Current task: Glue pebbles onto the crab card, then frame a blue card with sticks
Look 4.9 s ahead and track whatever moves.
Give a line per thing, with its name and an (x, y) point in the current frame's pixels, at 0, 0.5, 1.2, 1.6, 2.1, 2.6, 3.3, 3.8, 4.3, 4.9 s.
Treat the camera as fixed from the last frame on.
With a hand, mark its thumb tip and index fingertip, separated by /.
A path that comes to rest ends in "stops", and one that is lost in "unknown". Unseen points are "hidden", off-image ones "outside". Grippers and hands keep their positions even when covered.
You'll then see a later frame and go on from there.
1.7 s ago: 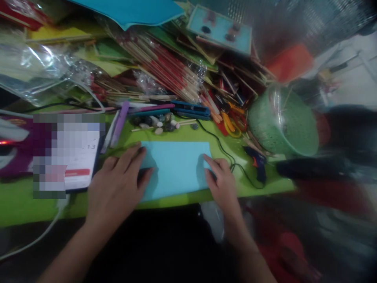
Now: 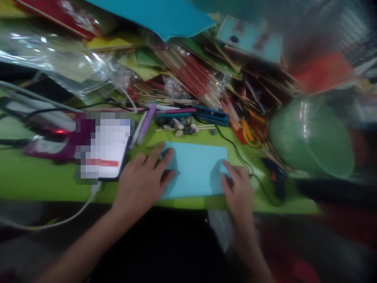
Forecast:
left hand: (171, 169)/(172, 151) (173, 169)/(172, 151) (173, 170)/(172, 151) (173, 169)/(173, 150) (183, 182)/(180, 154) (182, 180)/(180, 153) (182, 179)/(180, 153) (183, 181)/(180, 153) (209, 231)/(216, 201) (191, 225)/(194, 197)
right hand: (223, 174)/(223, 160) (223, 174)/(223, 161) (223, 174)/(223, 162) (223, 174)/(224, 162) (223, 174)/(222, 162) (200, 203)/(200, 183) (188, 214)/(188, 190) (216, 209)/(223, 191) stops

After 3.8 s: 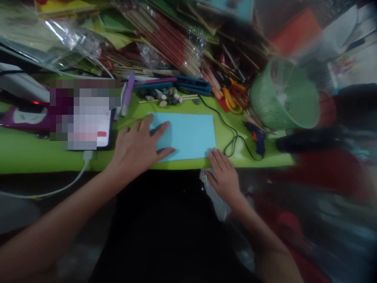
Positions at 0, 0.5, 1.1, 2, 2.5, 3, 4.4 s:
light blue paper sheet: (181, 137) (181, 135) (183, 136) (174, 133) (175, 133) (175, 129) (181, 131)
left hand: (173, 146)/(167, 123) (200, 182)/(204, 159) (185, 183)/(185, 160) (177, 177)/(179, 154) (176, 176)/(178, 154) (186, 164)/(189, 142) (182, 148)/(185, 128)
right hand: (207, 171)/(210, 151) (207, 170)/(208, 152) (207, 170)/(208, 153) (186, 177)/(181, 157) (205, 168)/(200, 152) (212, 152)/(211, 133) (202, 92)/(199, 81)

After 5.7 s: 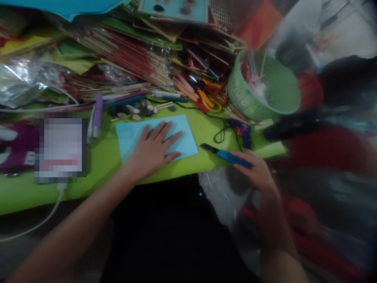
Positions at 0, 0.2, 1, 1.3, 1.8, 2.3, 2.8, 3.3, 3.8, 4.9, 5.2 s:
blue utility knife: (230, 157) (228, 158) (225, 162) (223, 162) (216, 164) (213, 167) (208, 170) (202, 171) (194, 175) (160, 185) (148, 193)
right hand: (234, 163)/(230, 152) (233, 164)/(229, 154) (229, 167)/(224, 156) (228, 168)/(223, 157) (221, 171)/(217, 159) (217, 173)/(212, 161) (212, 177)/(207, 164) (207, 178)/(202, 165) (198, 180)/(193, 168) (167, 191)/(161, 176) (158, 197)/(152, 181)

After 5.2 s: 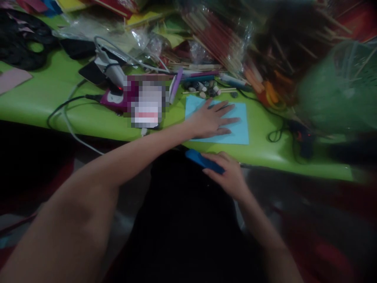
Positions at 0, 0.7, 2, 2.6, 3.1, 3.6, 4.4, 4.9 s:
light blue paper sheet: (217, 120) (214, 123) (230, 91) (251, 74) (250, 81) (240, 100) (222, 132) (223, 130)
light blue paper sheet: hidden hidden (219, 89) (199, 42) (201, 8) outside stops
blue utility knife: (202, 160) (293, 93) hidden hidden hidden (271, 73) stops
left hand: (229, 131)/(239, 119) (215, 115)/(220, 102) (212, 79)/(207, 77) (186, 32)/(183, 37) unknown
right hand: (206, 168)/(204, 153) (288, 101)/(292, 87) (283, 61)/(269, 64) (273, 68)/(267, 79) (276, 69)/(269, 82) (266, 87)/(258, 89) (238, 121)/(238, 106) (237, 121)/(235, 113)

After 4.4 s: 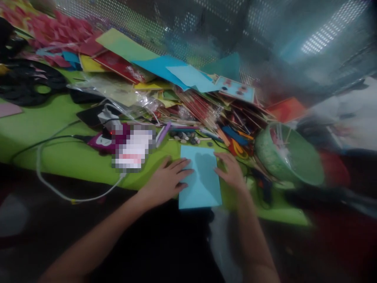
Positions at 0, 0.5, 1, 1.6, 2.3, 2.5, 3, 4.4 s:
right hand: (213, 167)/(213, 154) (212, 167)/(211, 159) (217, 163)/(214, 158) (230, 150)/(231, 138) (232, 140)/(232, 136) (238, 141)/(240, 134) (231, 142)/(238, 133) (231, 137)/(232, 130)

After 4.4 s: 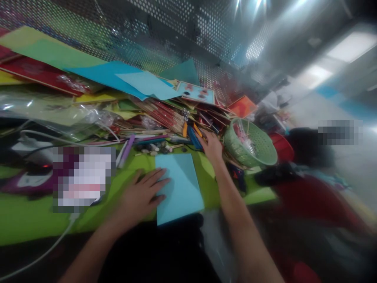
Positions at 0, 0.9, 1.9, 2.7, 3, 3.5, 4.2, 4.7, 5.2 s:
light blue paper sheet: (178, 187) (180, 191) (177, 198) (168, 128) (168, 147) (151, 143) (126, 128) stops
yellow-handled scissors: (206, 145) (226, 165) (229, 181) (208, 149) (203, 154) (200, 156) (195, 162) stops
left hand: (164, 193)/(170, 181) (168, 194)/(165, 174) (174, 230)/(185, 238) (172, 169)/(172, 168) (160, 146)/(160, 146) (145, 146)/(142, 145) (127, 140)/(123, 140) stops
right hand: (202, 139)/(202, 132) (222, 165)/(221, 152) (221, 183)/(221, 171) (195, 158)/(201, 144) (193, 162)/(199, 148) (193, 162)/(197, 150) (189, 168)/(189, 159) stops

